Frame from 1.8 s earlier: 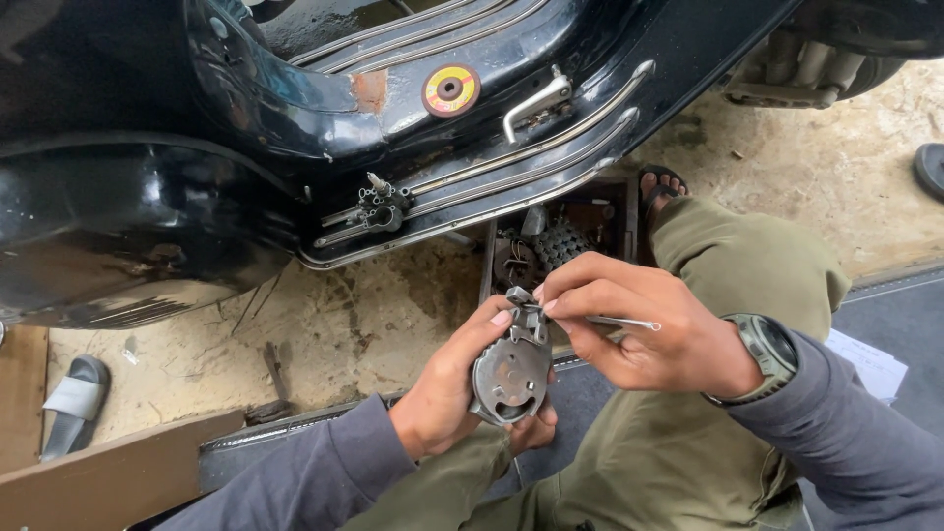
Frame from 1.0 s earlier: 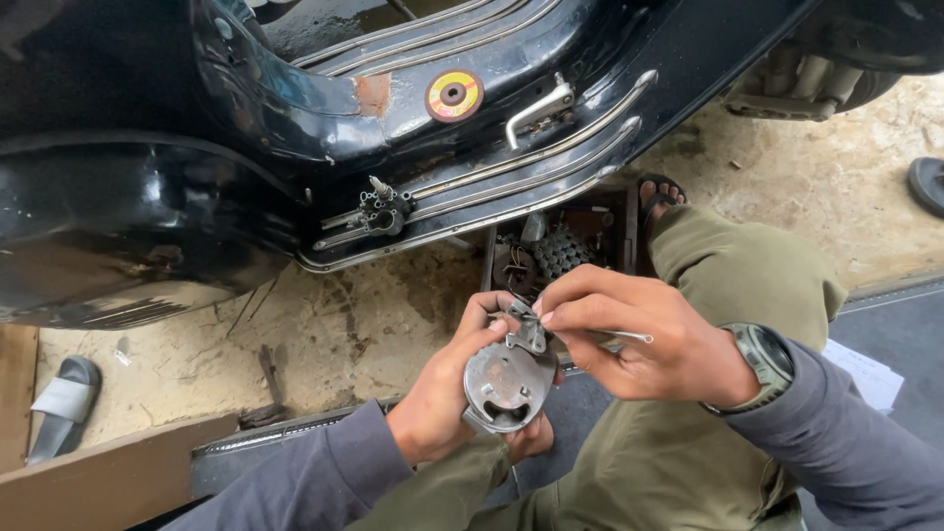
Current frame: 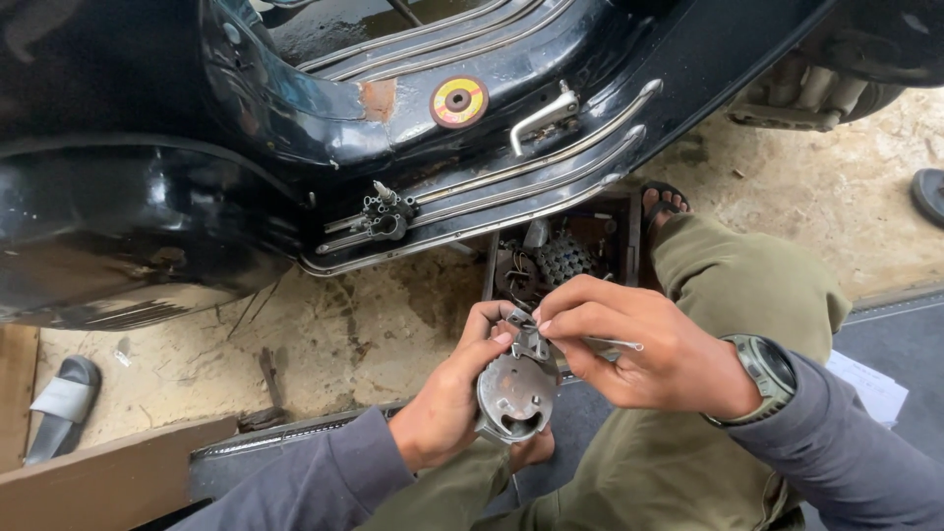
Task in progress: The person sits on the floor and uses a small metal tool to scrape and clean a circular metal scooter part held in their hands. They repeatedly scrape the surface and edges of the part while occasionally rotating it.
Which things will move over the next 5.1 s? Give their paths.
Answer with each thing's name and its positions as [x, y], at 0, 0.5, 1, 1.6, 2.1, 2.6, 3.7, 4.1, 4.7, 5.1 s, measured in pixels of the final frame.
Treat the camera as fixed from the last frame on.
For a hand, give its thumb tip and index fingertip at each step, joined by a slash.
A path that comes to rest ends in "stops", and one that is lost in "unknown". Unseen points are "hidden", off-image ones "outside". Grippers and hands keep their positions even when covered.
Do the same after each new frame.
round metal gear selector housing: [518, 385] [518, 382] [517, 384] [517, 383] [517, 382] [515, 378] [515, 427] [482, 381] [485, 328] [503, 328]
thin metal scraping tool: [590, 338] [594, 333] [592, 337] [593, 343] [599, 344] [602, 340] [598, 374] [546, 327] [535, 254] [547, 255]
left hand: [504, 330]/[521, 325] [509, 324]/[531, 320] [510, 329]/[531, 331] [512, 328]/[534, 332] [513, 328]/[541, 329] [507, 323]/[520, 317] [505, 373]/[526, 363] [479, 331]/[505, 329] [480, 281]/[507, 278] [497, 280]/[521, 277]
right hand: [557, 343]/[551, 336] [562, 336]/[550, 326] [562, 341]/[549, 334] [567, 345]/[549, 339] [572, 346]/[553, 340] [574, 335]/[551, 335] [567, 387]/[544, 385] [521, 336]/[503, 329] [512, 263]/[502, 256] [523, 261]/[518, 255]

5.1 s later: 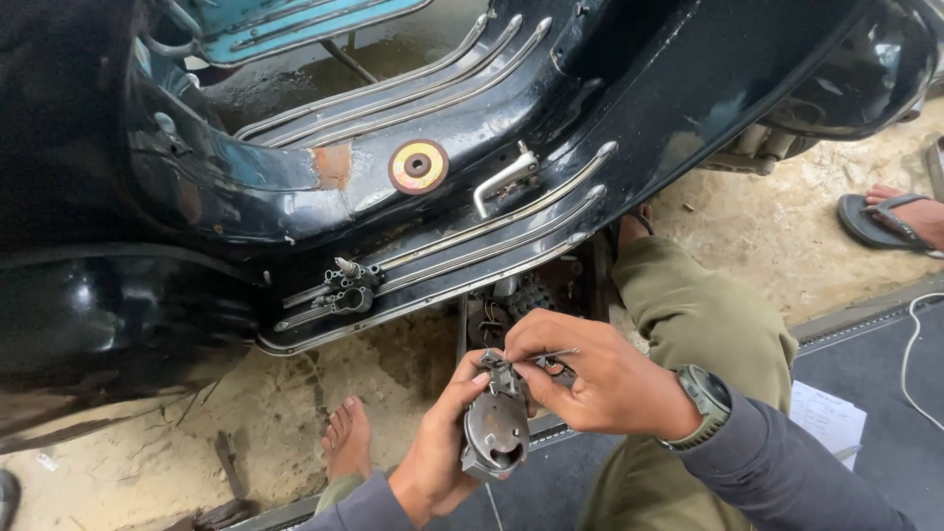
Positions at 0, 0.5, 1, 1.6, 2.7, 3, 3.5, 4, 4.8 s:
thin metal scraping tool: [540, 357] [549, 361] [556, 361] [556, 367] [558, 360] stops
right hand: [516, 365]/[510, 359] [527, 374]/[520, 363] [531, 371]/[523, 362] [532, 375]/[526, 372] [534, 364]/[518, 355] [537, 363]/[523, 355] [535, 360]/[511, 343] [530, 364]/[509, 353] [533, 366]/[510, 356]

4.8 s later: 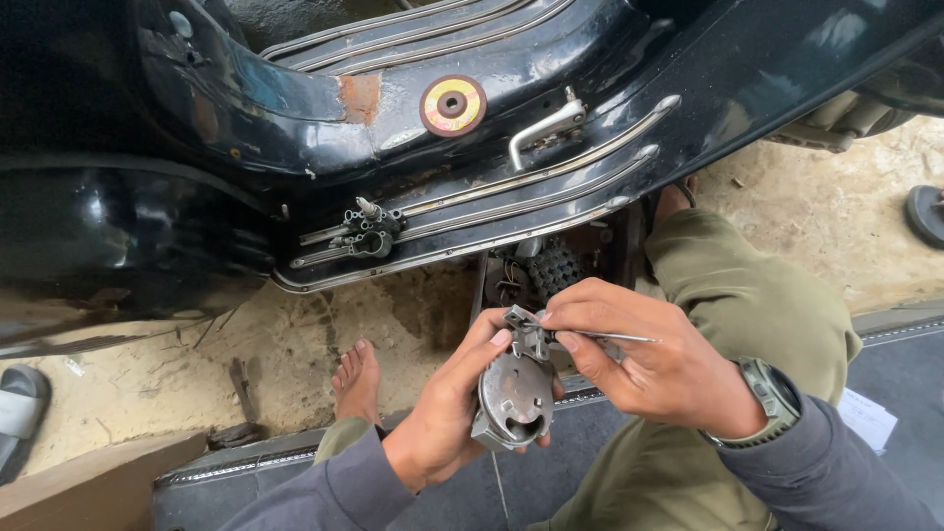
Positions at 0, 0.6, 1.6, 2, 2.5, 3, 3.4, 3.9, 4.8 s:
round metal gear selector housing: [515, 388] [517, 397] [513, 405] [510, 405] [508, 405] [509, 409] [510, 413] stops
thin metal scraping tool: [593, 332] [591, 341] [582, 341] [582, 341] [582, 344] [578, 346] stops
left hand: [507, 332]/[531, 332] [507, 336]/[531, 335] [513, 346]/[530, 355] [511, 347]/[531, 357] [509, 346]/[528, 359] [509, 352]/[531, 358] [514, 355]/[538, 361] [513, 352]/[539, 363] [513, 355]/[543, 367]
right hand: [569, 339]/[544, 326] [566, 344]/[543, 334] [561, 347]/[542, 343] [559, 349]/[539, 345] [558, 351]/[539, 347] [554, 353]/[537, 351] [556, 359]/[542, 352] [554, 361]/[537, 356] [553, 357]/[548, 350]

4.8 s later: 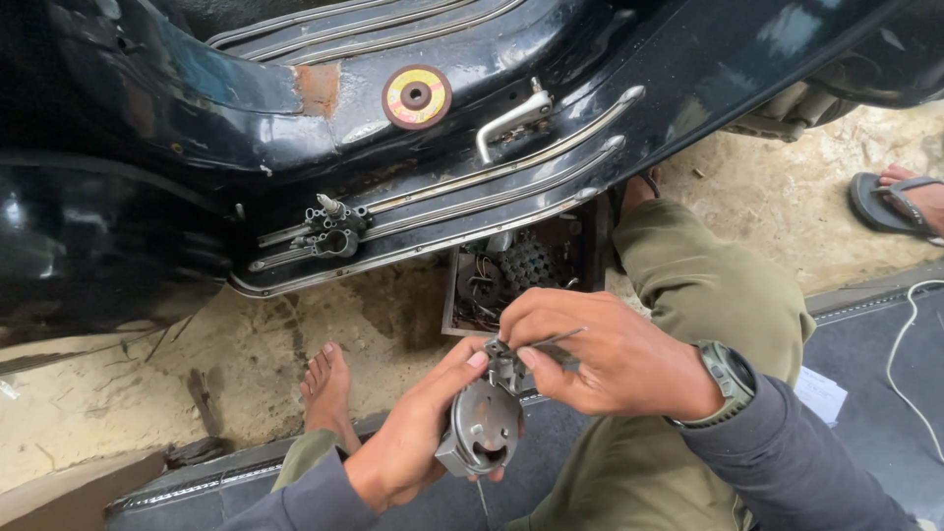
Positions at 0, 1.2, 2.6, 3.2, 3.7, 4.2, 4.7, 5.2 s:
thin metal scraping tool: [546, 341] [547, 345] [560, 350] stops
left hand: [485, 352]/[516, 363] [487, 345]/[507, 351] [476, 340]/[501, 349] [477, 345]/[500, 352] [482, 349]/[499, 363] [481, 349]/[497, 360] [483, 347]/[508, 362] [476, 348]/[504, 354]

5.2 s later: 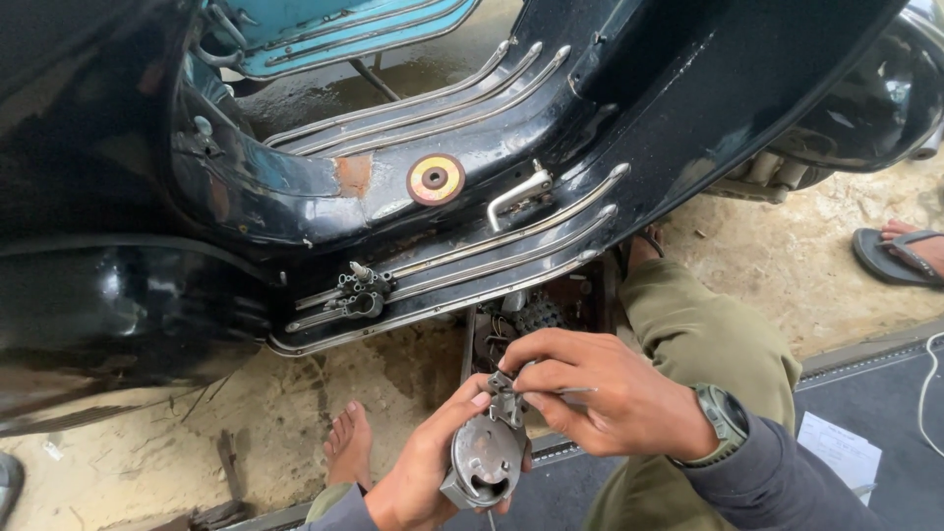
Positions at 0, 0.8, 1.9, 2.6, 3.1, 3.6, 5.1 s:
round metal gear selector housing: [487, 448] [487, 454] [490, 455] [493, 455] [489, 456] [489, 451] [513, 425]
thin metal scraping tool: [556, 389] [559, 384] [550, 391] [550, 388] [548, 395] [554, 394] [578, 365]
left hand: [489, 393]/[515, 401] [487, 397]/[515, 398] [488, 397]/[511, 405] [490, 398]/[511, 409] [490, 401]/[501, 416] [489, 396]/[504, 412] [485, 387]/[518, 375]
right hand: [532, 396]/[524, 393] [536, 396]/[519, 383] [532, 399]/[518, 393] [534, 401]/[516, 395] [527, 405]/[513, 398] [530, 401]/[517, 393] [551, 370]/[529, 362]

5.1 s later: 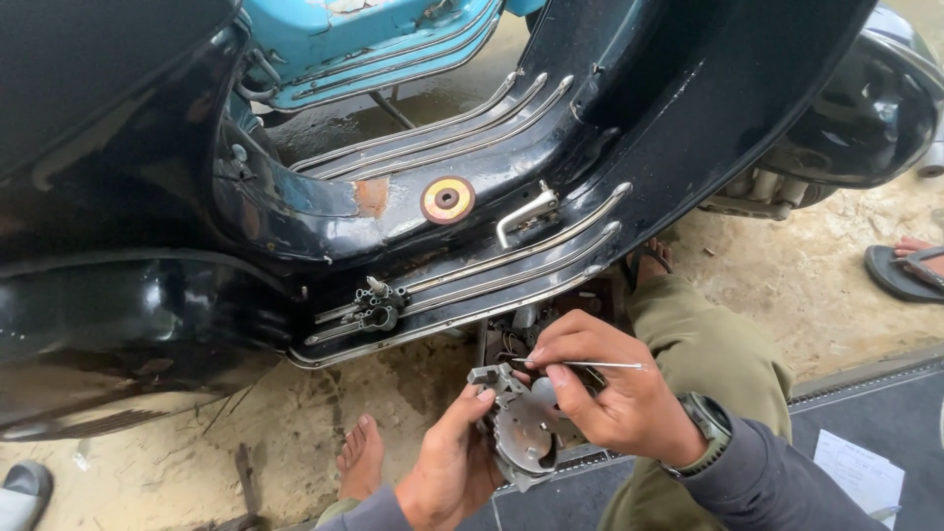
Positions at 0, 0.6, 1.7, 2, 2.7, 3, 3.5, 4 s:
round metal gear selector housing: [521, 428] [536, 433] [513, 442] [515, 450] [529, 453] [528, 444] stops
thin metal scraping tool: [577, 363] [570, 360] [604, 376] [593, 380] [567, 394] [563, 395] [561, 409] [558, 414]
left hand: [494, 391]/[525, 381] [504, 394]/[533, 378] [477, 395]/[525, 385] [480, 408]/[529, 390] [493, 409]/[523, 386] stops
right hand: [551, 367]/[532, 361] [555, 364]/[540, 357] [575, 376]/[556, 363] [565, 380]/[548, 368] [544, 399]/[526, 387] [538, 398]/[522, 386] [538, 411]/[520, 393] [534, 413]/[517, 397]

